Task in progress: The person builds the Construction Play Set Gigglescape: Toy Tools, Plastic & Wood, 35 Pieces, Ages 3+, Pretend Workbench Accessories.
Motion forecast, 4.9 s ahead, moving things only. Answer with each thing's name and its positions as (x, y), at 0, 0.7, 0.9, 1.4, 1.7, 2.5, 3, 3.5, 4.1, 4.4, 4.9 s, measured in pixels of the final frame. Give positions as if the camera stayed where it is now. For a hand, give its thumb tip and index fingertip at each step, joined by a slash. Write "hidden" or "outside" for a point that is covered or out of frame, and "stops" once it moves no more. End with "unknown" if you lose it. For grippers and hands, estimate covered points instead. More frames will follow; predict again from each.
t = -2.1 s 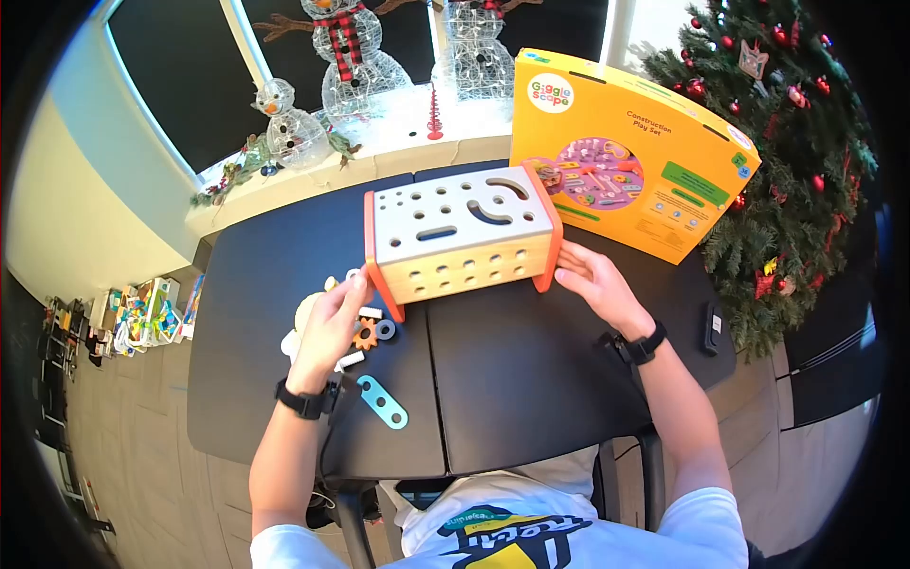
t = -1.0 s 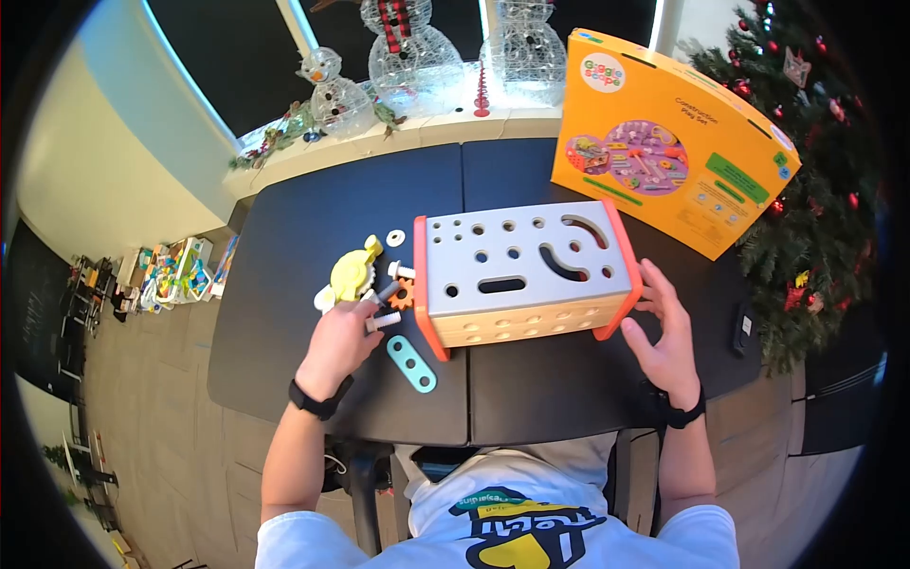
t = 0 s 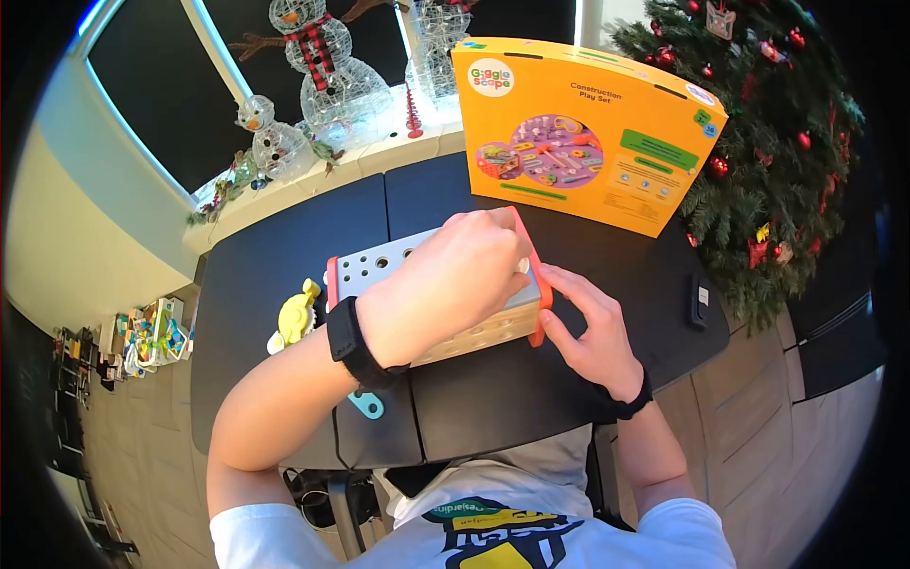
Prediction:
left hand: (518, 281)/(519, 258) (519, 278)/(539, 258) (517, 273)/(529, 252) (525, 277)/(538, 254) (512, 288)/(525, 268) (514, 285)/(513, 269) (515, 280)/(513, 264) (508, 284)/(499, 271) (512, 286)/(510, 272) (526, 297)/(546, 278) (524, 301)/(536, 287)

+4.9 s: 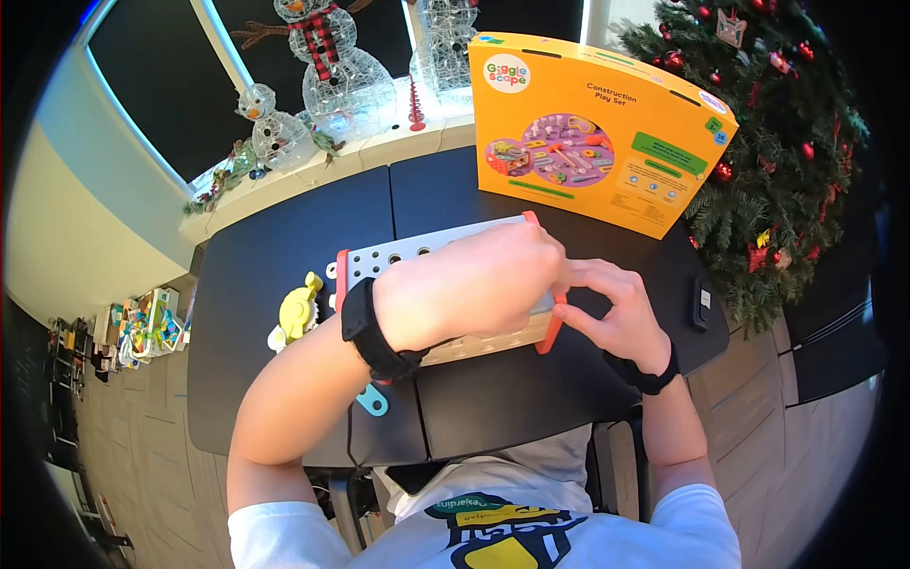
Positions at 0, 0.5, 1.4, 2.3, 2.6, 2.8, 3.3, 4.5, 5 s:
left hand: (542, 300)/(554, 287) (532, 299)/(541, 285) (527, 292)/(531, 280) (543, 290)/(533, 278) (532, 293)/(527, 283) (536, 307)/(542, 299) (530, 293)/(522, 289) (535, 291)/(523, 284) (521, 300)/(533, 294)

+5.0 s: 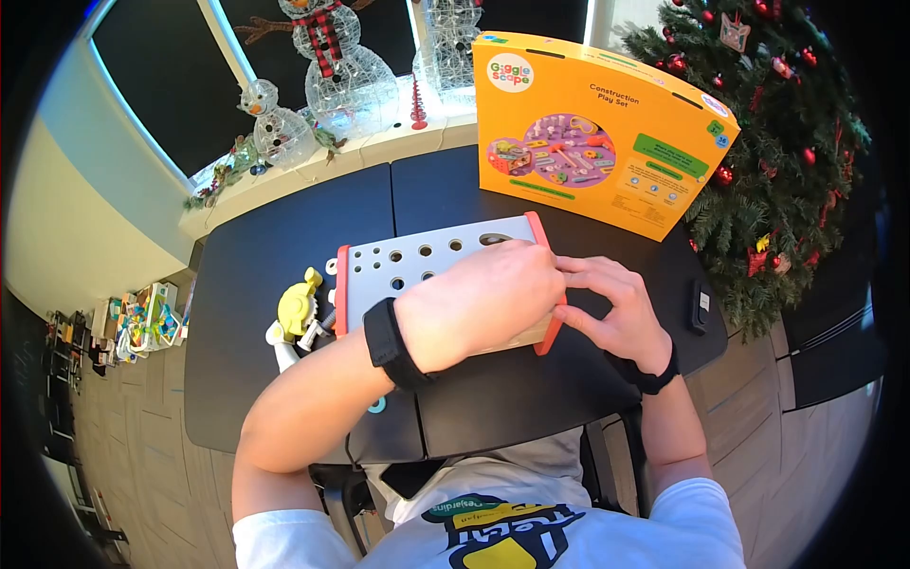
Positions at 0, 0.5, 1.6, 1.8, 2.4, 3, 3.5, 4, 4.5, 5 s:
wooden toy toolbox with red ends and blue handle: (449, 287) (461, 292) (473, 266) (473, 266) (474, 266) (480, 258) (480, 277) (482, 298) stops
white toy bolt: hidden (537, 292) (537, 292) (537, 292) (537, 292) (550, 274) (539, 260) (525, 243) (504, 253) (501, 251)
gray toy bolt: (328, 321) hidden (409, 334) (455, 331) (476, 315) (492, 306) (497, 216) (488, 245) (476, 261) (474, 263)
left hand: (521, 299)/(533, 293) (399, 233)/(412, 217) (408, 359)/(405, 332) (457, 355)/(457, 327) (469, 326)/(435, 315) (409, 322)/(387, 275) (406, 347)/(375, 253) (384, 313)/(386, 283) (353, 279)/(374, 286) (363, 323)/(365, 301)
right hand: (556, 316)/(560, 280) (561, 338)/(565, 279) (532, 349)/(553, 289) (533, 345)/(553, 287) (538, 341)/(558, 286) (557, 322)/(554, 301) (605, 291)/(583, 264) (588, 255)/(576, 224) (547, 215)/(535, 204) (528, 199)/(529, 181)

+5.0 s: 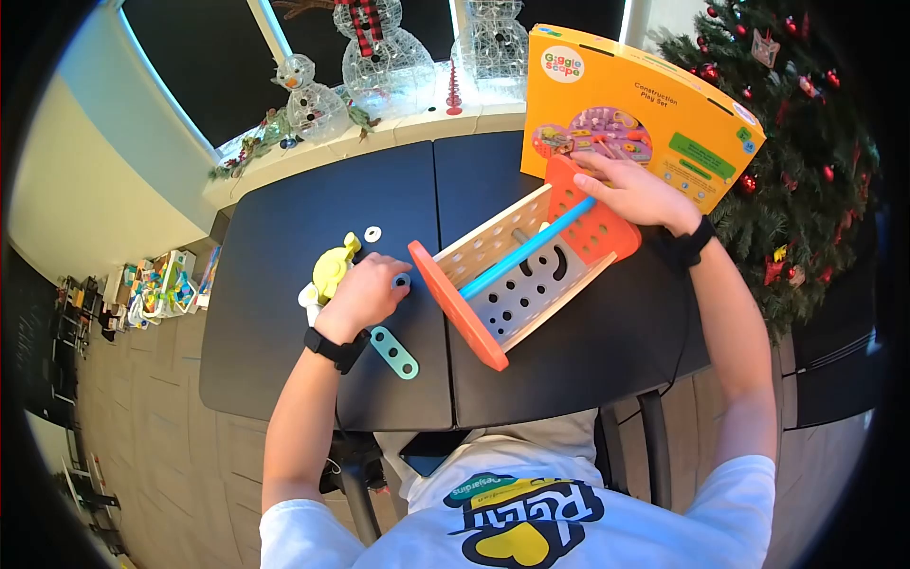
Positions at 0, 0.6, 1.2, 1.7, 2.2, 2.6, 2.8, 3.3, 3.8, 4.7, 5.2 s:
wooden toy toolbox with red ends and blue handle: (520, 266) (523, 263) (523, 263) (533, 277) (536, 294) stops
gray toy bolt: (520, 236) hidden hidden (522, 252) (526, 262) (526, 262) (523, 261) (520, 259) (521, 260) (525, 265) (525, 267)
gray toy nut: (402, 280) (403, 218) (513, 181) (581, 189) (609, 210) (578, 238) (567, 248) (538, 272) stops
left hand: (405, 288)/(408, 267) (411, 237)/(405, 203) (468, 221)/(458, 189) (461, 314)/(467, 290) (480, 266)/(477, 266) (489, 260)/(493, 249) (495, 260)/(502, 246) (501, 257)/(506, 247) (502, 251)/(506, 245) (523, 249)/(507, 252) (522, 250)/(507, 253)
right hand: (578, 178)/(577, 164) (514, 224)/(501, 193) (521, 189)/(511, 169) (588, 193)/(592, 184) (605, 216)/(618, 211) (571, 278)/(570, 265) (570, 275)/(559, 264) (541, 262)/(542, 269) (539, 256)/(537, 262) (531, 263)/(538, 275) (531, 278)/(535, 275)

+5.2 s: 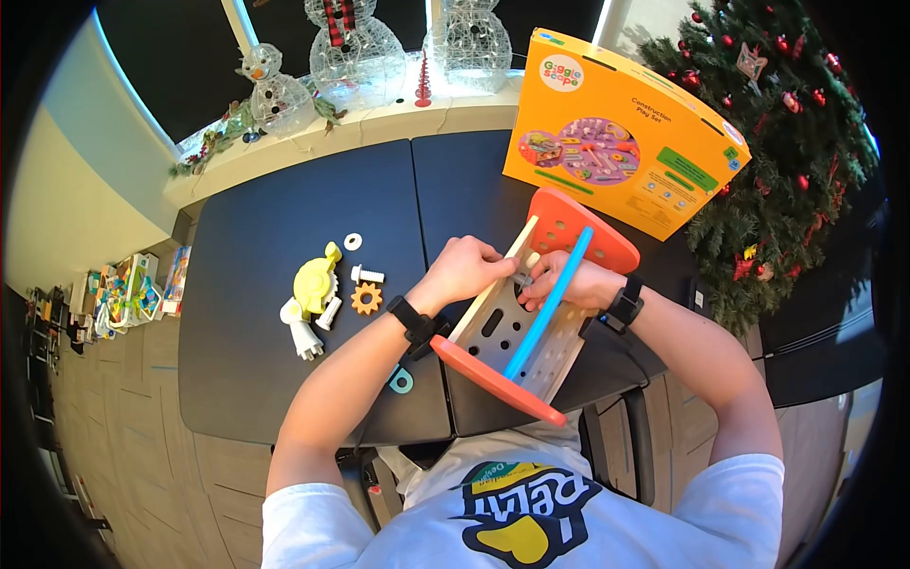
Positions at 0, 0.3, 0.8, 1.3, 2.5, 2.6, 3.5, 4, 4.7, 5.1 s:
right hand: (523, 289)/(525, 283) (524, 281)/(522, 282) (528, 277)/(524, 291) (526, 277)/(520, 290) (526, 273)/(518, 297) (527, 268)/(519, 294) (521, 289)/(535, 281) (525, 287)/(533, 283) (525, 290)/(534, 282) (524, 281)/(532, 284)

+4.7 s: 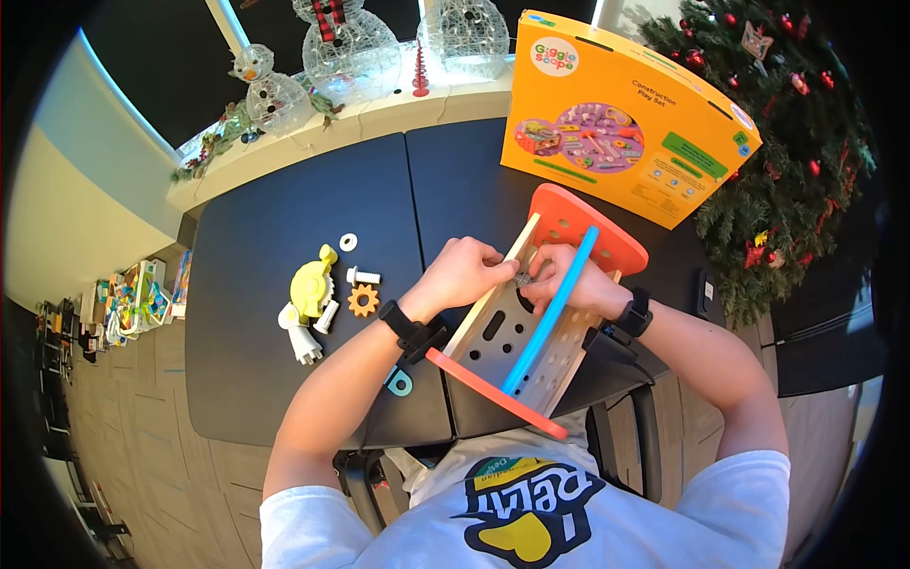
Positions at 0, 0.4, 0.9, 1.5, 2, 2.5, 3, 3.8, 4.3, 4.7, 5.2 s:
wooden toy toolbox with red ends and blue handle: (533, 312) (533, 312) (533, 313) (533, 313) (541, 313) (550, 314) (557, 314) (563, 318) stops
left hand: (517, 266)/(498, 267) (516, 266)/(498, 267) (516, 265)/(497, 268) (516, 265)/(497, 268) (516, 271)/(500, 273) (518, 276)/(502, 279) (517, 278)/(503, 283) stops

